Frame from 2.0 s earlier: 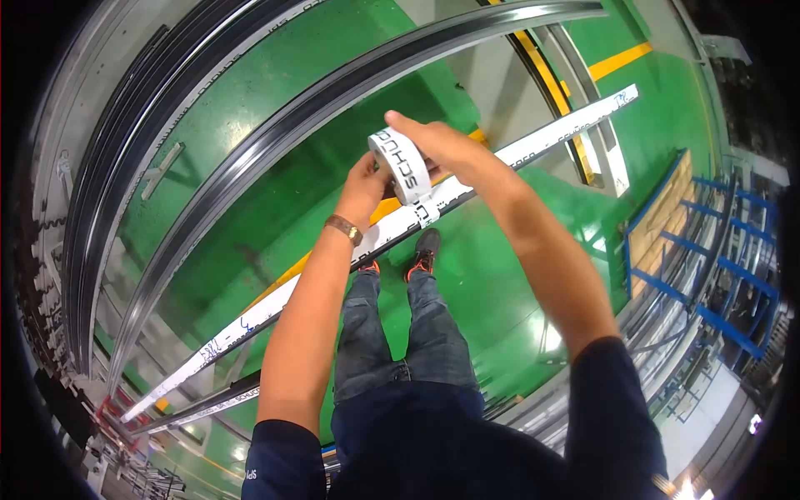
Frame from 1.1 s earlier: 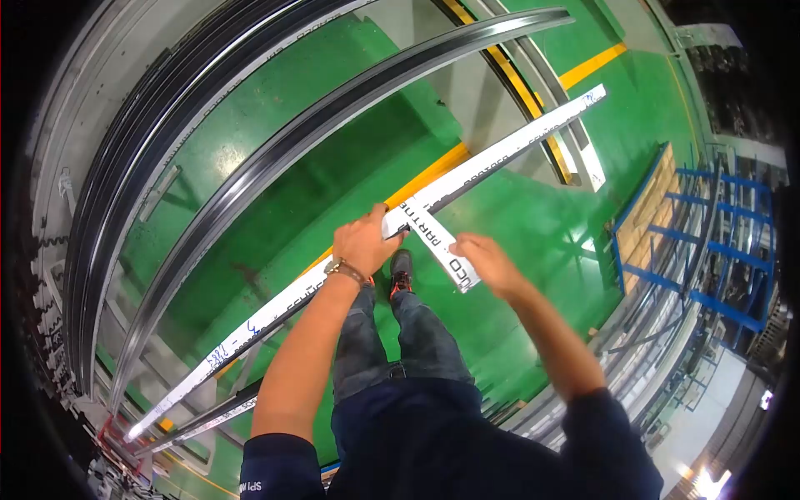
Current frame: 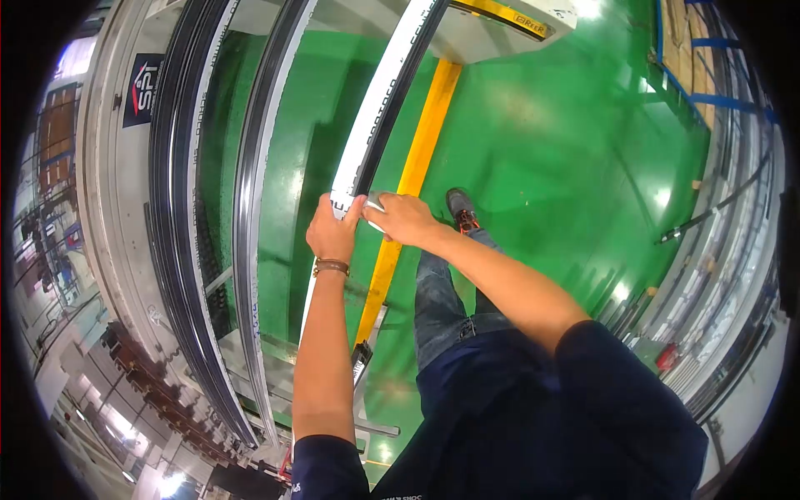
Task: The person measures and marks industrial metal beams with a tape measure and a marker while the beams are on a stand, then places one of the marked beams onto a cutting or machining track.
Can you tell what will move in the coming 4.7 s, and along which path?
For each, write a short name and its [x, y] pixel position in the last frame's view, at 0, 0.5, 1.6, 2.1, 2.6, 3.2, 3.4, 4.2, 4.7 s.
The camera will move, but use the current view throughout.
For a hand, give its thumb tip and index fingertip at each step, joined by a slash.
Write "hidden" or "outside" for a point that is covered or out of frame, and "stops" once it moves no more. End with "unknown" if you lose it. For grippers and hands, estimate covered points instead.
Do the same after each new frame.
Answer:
roll of white printed tape: [376, 212] [464, 306] [359, 390] [335, 325] [354, 285] [335, 231] [345, 225] [316, 345] [302, 377]
long white-wrapped metal beam bundle with blue markings: [309, 300] [309, 300] [309, 300] [309, 300] [308, 371] [291, 345] [290, 344] [280, 357] [280, 357]
left hand: [363, 198]/[339, 201] [365, 202]/[339, 201] [327, 422]/[312, 426] [306, 429]/[290, 432] [303, 410]/[290, 405] [289, 390]/[277, 386] [287, 390]/[274, 385] [349, 418]/[338, 402] [305, 413]/[289, 400]
right hand: [365, 210]/[382, 218] [459, 319]/[464, 306] [355, 395]/[361, 385] [320, 324]/[322, 312] [345, 273]/[333, 264] [322, 219]/[316, 212] [329, 212]/[329, 202] [309, 347]/[314, 336] [308, 387]/[304, 374]

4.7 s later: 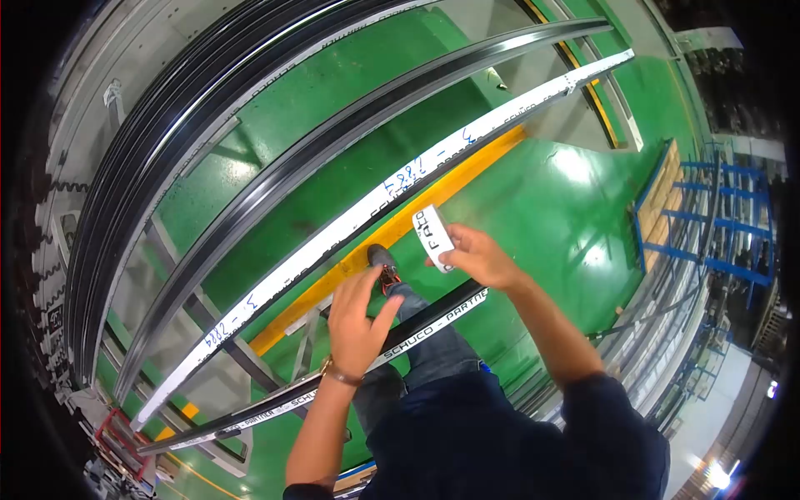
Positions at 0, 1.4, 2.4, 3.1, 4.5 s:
roll of white printed tape: [434, 237] [441, 186] [463, 217] [398, 140] [389, 134]
left hand: [400, 305]/[379, 271] [416, 155]/[411, 150] [422, 150]/[404, 166] [409, 142]/[388, 160] [412, 148]/[392, 141]
right hand: [442, 256]/[430, 238] [440, 181]/[446, 195] [461, 208]/[457, 208] [409, 176]/[401, 173] [367, 103]/[370, 122]

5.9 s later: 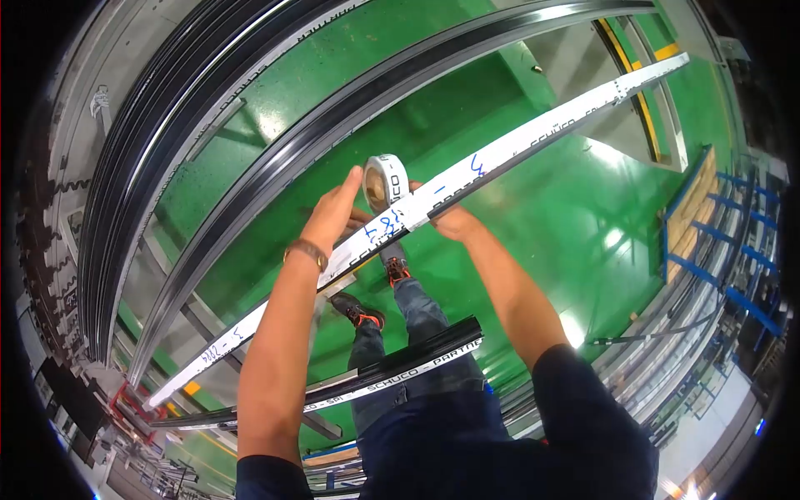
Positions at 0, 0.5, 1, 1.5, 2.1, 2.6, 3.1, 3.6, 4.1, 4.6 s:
roll of white printed tape: [385, 184] [381, 164] [381, 164] [376, 160] [449, 270] [437, 254] [435, 276] [409, 389] [304, 462] [285, 496]
left hand: [368, 177]/[368, 191] [370, 170]/[370, 168] [365, 160]/[363, 146] [413, 240]/[372, 219] [404, 242]/[387, 202] [437, 230]/[405, 206] [439, 229]/[393, 203] [396, 256]/[363, 211] [303, 473]/[284, 461] outside/[281, 499]
right hand: [407, 199]/[397, 188] [417, 211]/[410, 213] [363, 116]/[379, 149] [349, 115]/[353, 131] [449, 248]/[443, 256] [442, 235]/[443, 244] [438, 290]/[434, 284] [420, 389]/[414, 389] [314, 469]/[312, 453] outside/[289, 493]

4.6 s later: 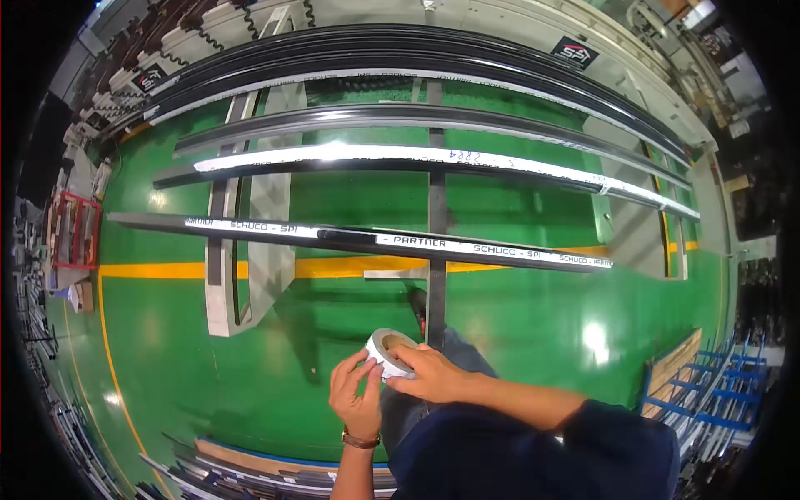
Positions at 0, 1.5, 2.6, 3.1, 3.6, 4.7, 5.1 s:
roll of white printed tape: [392, 354] [512, 184] [501, 149] [500, 138] [501, 135] [517, 158] [516, 164]
left hand: [377, 368]/[373, 360] [504, 146]/[497, 148] [500, 142]/[486, 149] [502, 142]/[492, 143] [502, 137]/[499, 135] [488, 171]/[475, 155] [493, 169]/[476, 156]
right hand: [392, 383]/[391, 359] [515, 172]/[509, 184] [485, 182]/[482, 182] [497, 176]/[490, 180] [503, 120]/[498, 134] [526, 155]/[516, 159] [520, 146]/[510, 158]

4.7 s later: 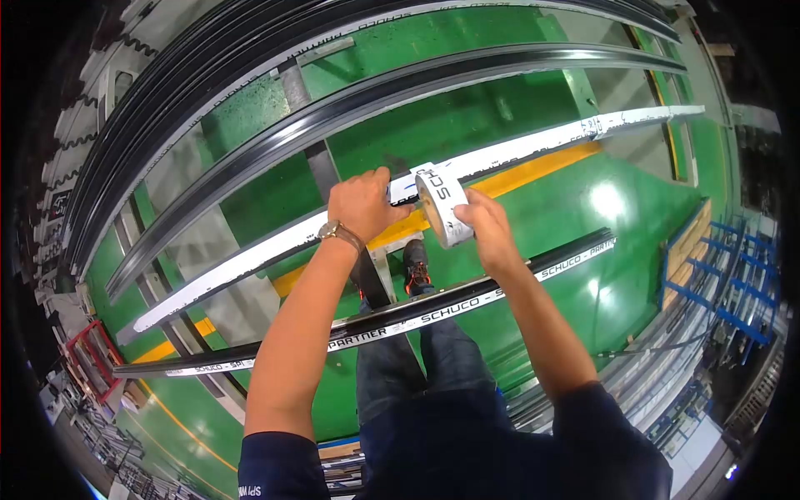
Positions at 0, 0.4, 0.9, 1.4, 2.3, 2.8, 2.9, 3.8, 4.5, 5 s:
roll of white printed tape: [444, 205] [446, 212] [420, 169] [419, 153] [419, 128] [409, 133] [410, 131] [450, 212] [437, 222] [462, 339]
left hand: [408, 209]/[380, 192] [415, 205]/[382, 190] [422, 199]/[384, 182] [422, 151]/[405, 152] [430, 142]/[411, 125] [425, 203]/[386, 186] [425, 201]/[385, 186] [418, 202]/[384, 188] [448, 198]/[414, 174] [451, 201]/[417, 174]
right hand: [459, 199]/[443, 200] [446, 176]/[435, 196] [428, 206]/[430, 196] [425, 196]/[420, 184] [415, 92]/[426, 126] [402, 95]/[397, 106] [407, 88]/[400, 100] [445, 173]/[436, 192] [433, 203]/[435, 217] [461, 348]/[461, 330]

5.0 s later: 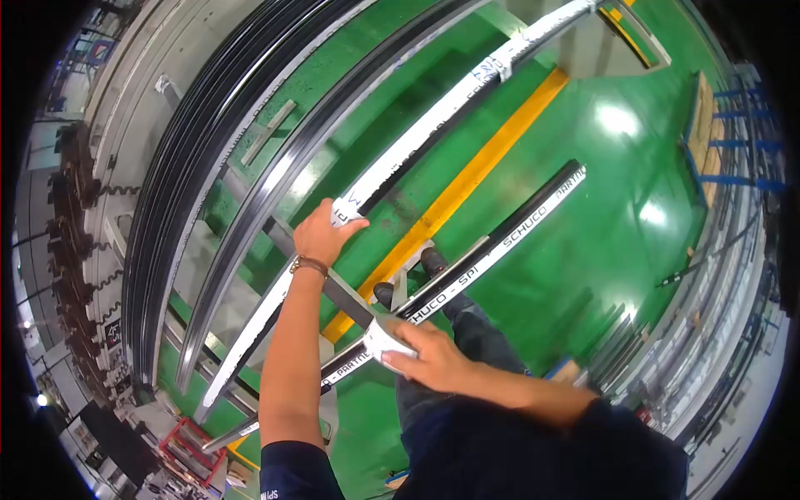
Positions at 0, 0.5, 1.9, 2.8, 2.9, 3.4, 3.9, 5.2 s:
roll of white printed tape: [390, 343] [433, 370] outside [266, 495] [261, 491] [240, 476] [210, 474] [179, 483]
left hand: [367, 221]/[333, 212] [339, 281]/[299, 254] outside outside outside outside outside [225, 497]/[227, 496]
right hand: [385, 351]/[392, 333] [427, 385]/[439, 373] outside [273, 486]/[277, 482] [270, 477]/[274, 473] [240, 477]/[242, 476] [211, 477]/[212, 474] [182, 484]/[180, 484]

